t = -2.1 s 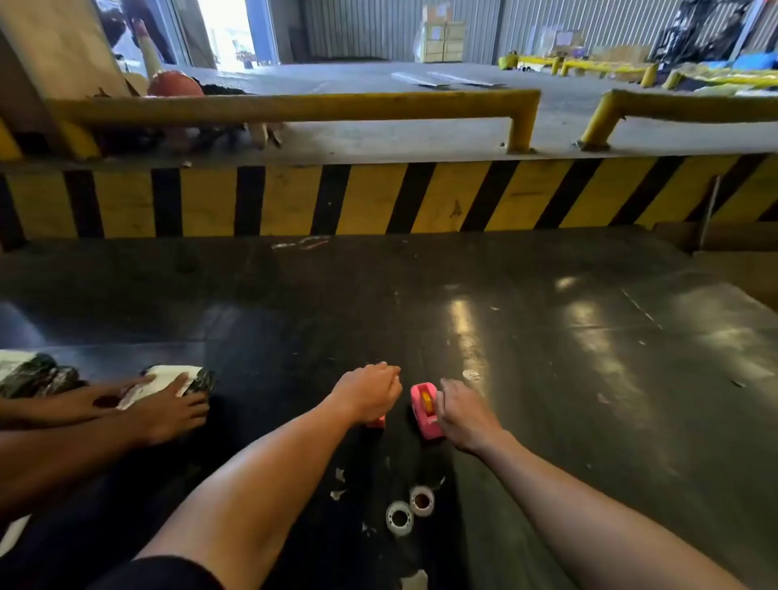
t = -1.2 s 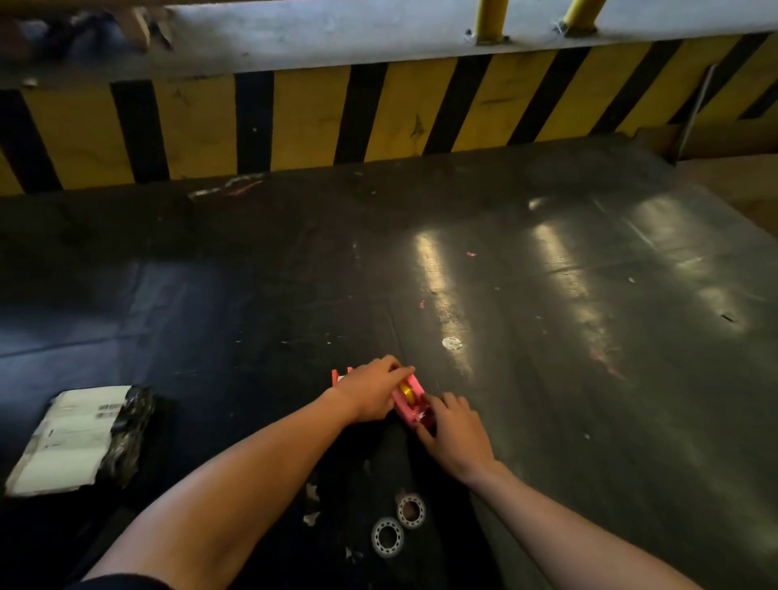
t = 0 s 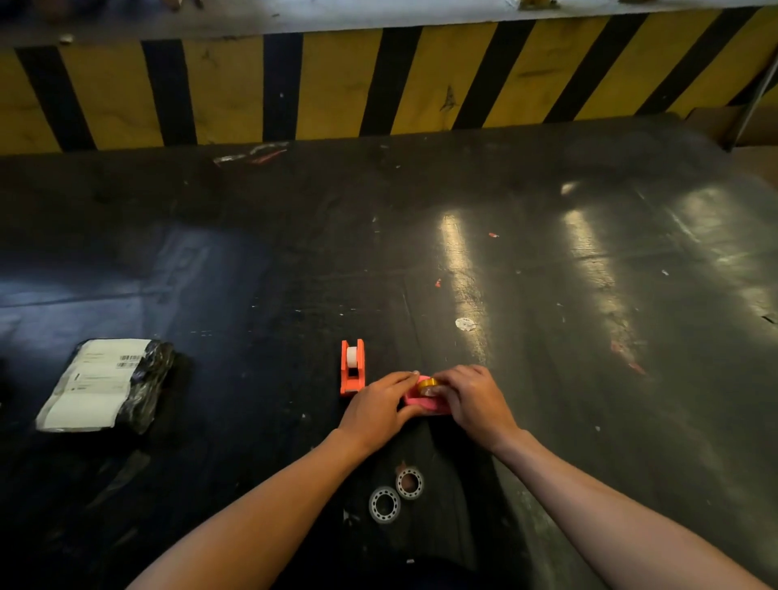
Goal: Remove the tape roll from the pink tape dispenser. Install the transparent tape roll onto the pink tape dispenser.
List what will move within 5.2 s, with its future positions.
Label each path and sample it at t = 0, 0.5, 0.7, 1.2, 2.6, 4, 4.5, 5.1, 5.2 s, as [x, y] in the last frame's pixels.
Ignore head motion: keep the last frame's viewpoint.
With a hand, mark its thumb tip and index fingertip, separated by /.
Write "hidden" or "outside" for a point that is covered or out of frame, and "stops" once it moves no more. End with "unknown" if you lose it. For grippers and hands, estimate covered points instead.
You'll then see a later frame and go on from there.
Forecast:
yellow tape roll: [427, 386] [441, 387] [438, 396] [467, 437] stops
transparent tape roll: [410, 483] [410, 483] [410, 483] [410, 483] [411, 367] [418, 376] [445, 371] [423, 377] [423, 376]
small clear tape spindle: hidden [436, 397] [431, 402] [395, 404] [402, 375] [417, 383] [444, 375] hidden hidden
left hand: [425, 404]/[417, 368] [438, 406]/[440, 385] [437, 410]/[435, 393] [397, 414]/[396, 390] [406, 385]/[402, 362] [412, 386]/[410, 371] [425, 397]/[430, 360] [420, 396]/[415, 359] [420, 395]/[416, 358]
right hand: [439, 387]/[434, 379] [442, 391]/[442, 389] [442, 400]/[437, 402] [471, 453]/[474, 444] [413, 373]/[414, 360] [421, 385]/[427, 375] [450, 375]/[451, 366] [432, 386]/[430, 379] [432, 385]/[429, 380]

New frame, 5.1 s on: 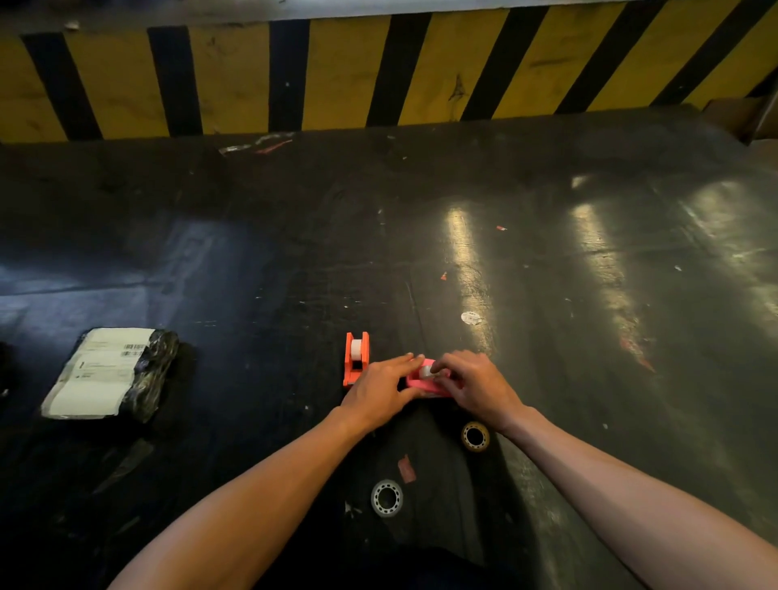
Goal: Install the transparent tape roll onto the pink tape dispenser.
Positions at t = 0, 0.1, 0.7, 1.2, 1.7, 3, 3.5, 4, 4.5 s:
pink tape dispenser: [427, 380] [425, 379] [433, 381] [436, 380] [442, 381] [446, 379] [446, 378] [440, 380] [440, 380]
left hand: [425, 390]/[419, 352] [425, 389]/[421, 352] [422, 389]/[420, 351] [426, 385]/[422, 348] [436, 372]/[434, 362] [427, 387]/[428, 354] [427, 387]/[429, 354] [429, 375]/[432, 357] [427, 376]/[430, 355]
right hand: [437, 380]/[434, 373] [437, 379]/[434, 374] [447, 371]/[436, 364] [451, 369]/[445, 367] [459, 370]/[452, 364] [478, 380]/[476, 376] [475, 387]/[475, 383] [467, 384]/[464, 379] [470, 385]/[467, 372]

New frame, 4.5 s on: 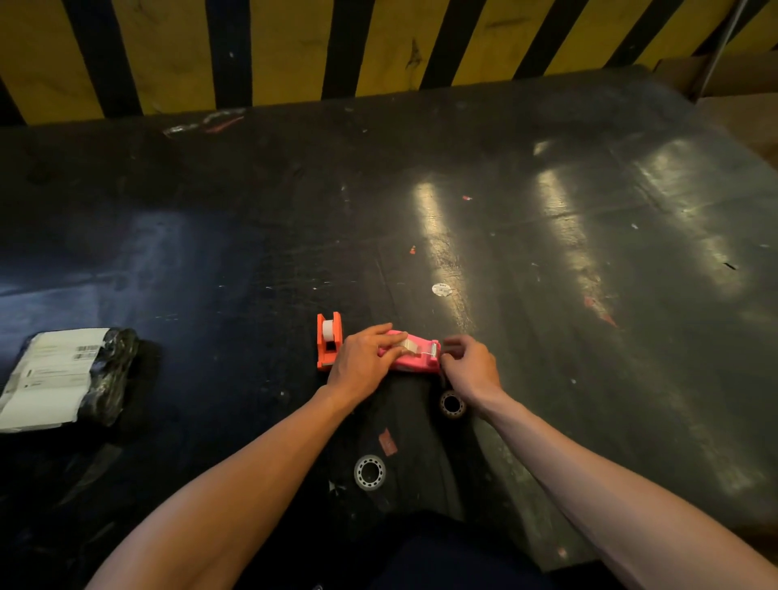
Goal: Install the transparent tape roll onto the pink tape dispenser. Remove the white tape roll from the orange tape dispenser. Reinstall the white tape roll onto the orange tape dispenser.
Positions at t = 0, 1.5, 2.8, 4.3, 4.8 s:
pink tape dispenser: [413, 353] [430, 299] [431, 310] stops
orange tape dispenser body: [332, 341] [338, 339] [388, 358] [397, 352] [374, 359]
orange dispenser side cover: [321, 341] [326, 340] [313, 363] [300, 378] [300, 378]
transparent tape roll: [410, 347] [433, 297] stops
whitish translucent tape roll: [370, 472] [370, 472] [370, 472] [368, 384] [358, 344]
small white tape roll: [328, 330] [332, 327] [379, 342] hidden [352, 402]
left hand: [401, 350]/[403, 330] [363, 357]/[319, 319] [315, 361]/[306, 352] [380, 396]/[369, 370] [362, 343]/[358, 350]
right hand: [444, 355]/[440, 343] [416, 319]/[450, 309] [382, 346]/[388, 337] [395, 341]/[399, 331] [373, 357]/[377, 342]

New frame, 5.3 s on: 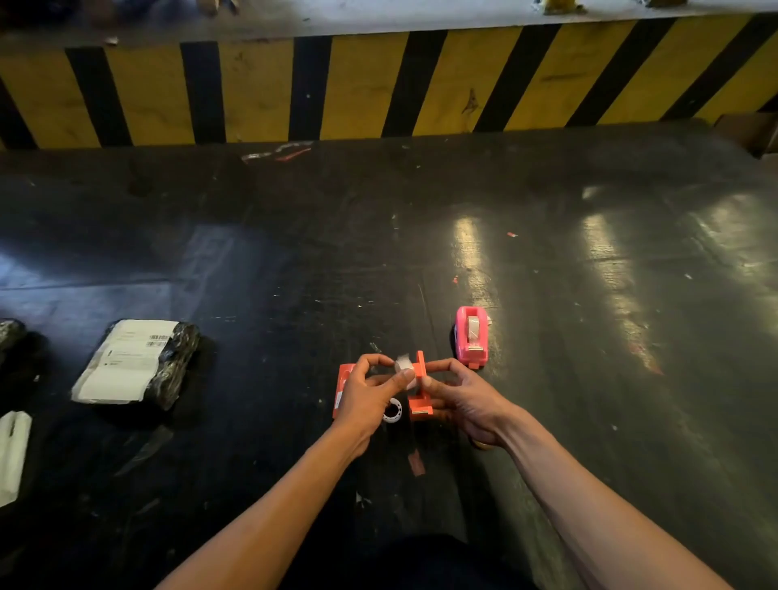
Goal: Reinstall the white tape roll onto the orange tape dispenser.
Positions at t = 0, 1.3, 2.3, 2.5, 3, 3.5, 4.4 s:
orange tape dispenser body: [421, 388] [426, 394] [420, 392] [419, 391] [420, 392] [419, 396] [417, 405]
orange dispenser side cover: [343, 386] [351, 385] [399, 387] [398, 387] [404, 390] [403, 394] [407, 409]
whitish translucent tape roll: [406, 371] [423, 376] [420, 375] [419, 374] [417, 377] [414, 381] [408, 391]
left hand: [414, 373]/[396, 363] [362, 380]/[348, 359] [407, 374]/[402, 357] [406, 373]/[401, 355] [408, 377]/[402, 364] [406, 382]/[401, 368] [404, 416]/[412, 370]
right hand: [417, 383]/[419, 371] [428, 388]/[424, 378] [424, 386]/[419, 376] [425, 386]/[418, 377] [422, 384]/[415, 376] [419, 388]/[412, 377] [423, 393]/[425, 389]

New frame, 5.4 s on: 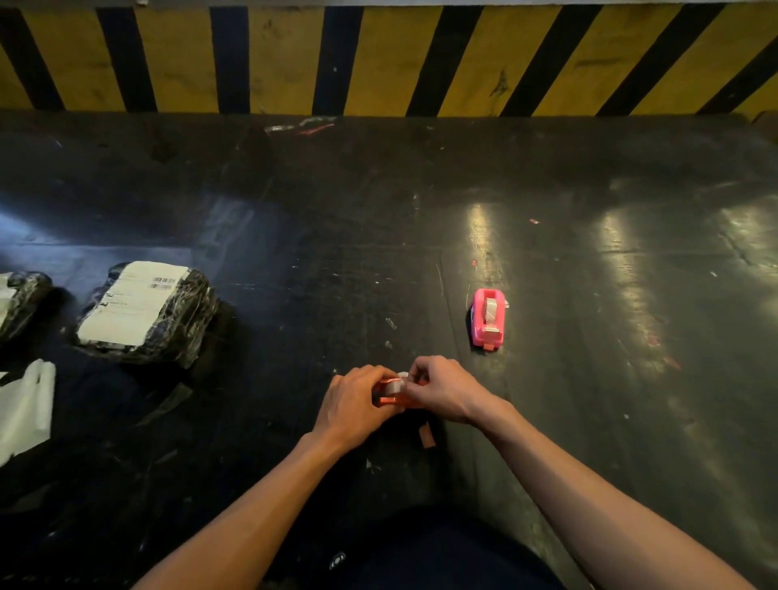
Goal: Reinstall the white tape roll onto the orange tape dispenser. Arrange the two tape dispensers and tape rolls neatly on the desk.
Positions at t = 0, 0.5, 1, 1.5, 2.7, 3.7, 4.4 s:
orange tape dispenser body: [396, 392] [406, 425] [408, 422] [408, 420] [445, 308] [432, 310] [432, 310]
orange dispenser side cover: [391, 400] [402, 432] [404, 430] [403, 428] [437, 309] [423, 310] [423, 310]
yellow tape roll: [493, 412] [493, 412] [493, 412] [493, 412] [493, 412] [493, 410] [382, 319]
whitish translucent tape roll: [395, 386] [395, 419] [396, 416] [396, 415] [449, 301] [431, 300] [431, 300]
small white tape roll: [403, 387] [403, 387] [403, 387] [403, 387] [403, 387] [422, 356] [333, 319]
left hand: [405, 405]/[398, 376] [398, 438]/[393, 408] [397, 439]/[393, 401] [393, 432]/[391, 395] [354, 418]/[340, 381] [432, 375]/[419, 334] [341, 330]/[335, 309]
right hand: [398, 383]/[406, 387] [426, 415]/[434, 424] [444, 419]/[445, 421] [441, 424]/[437, 429] [433, 327]/[445, 324] [478, 421]/[493, 380] [383, 331]/[377, 309]

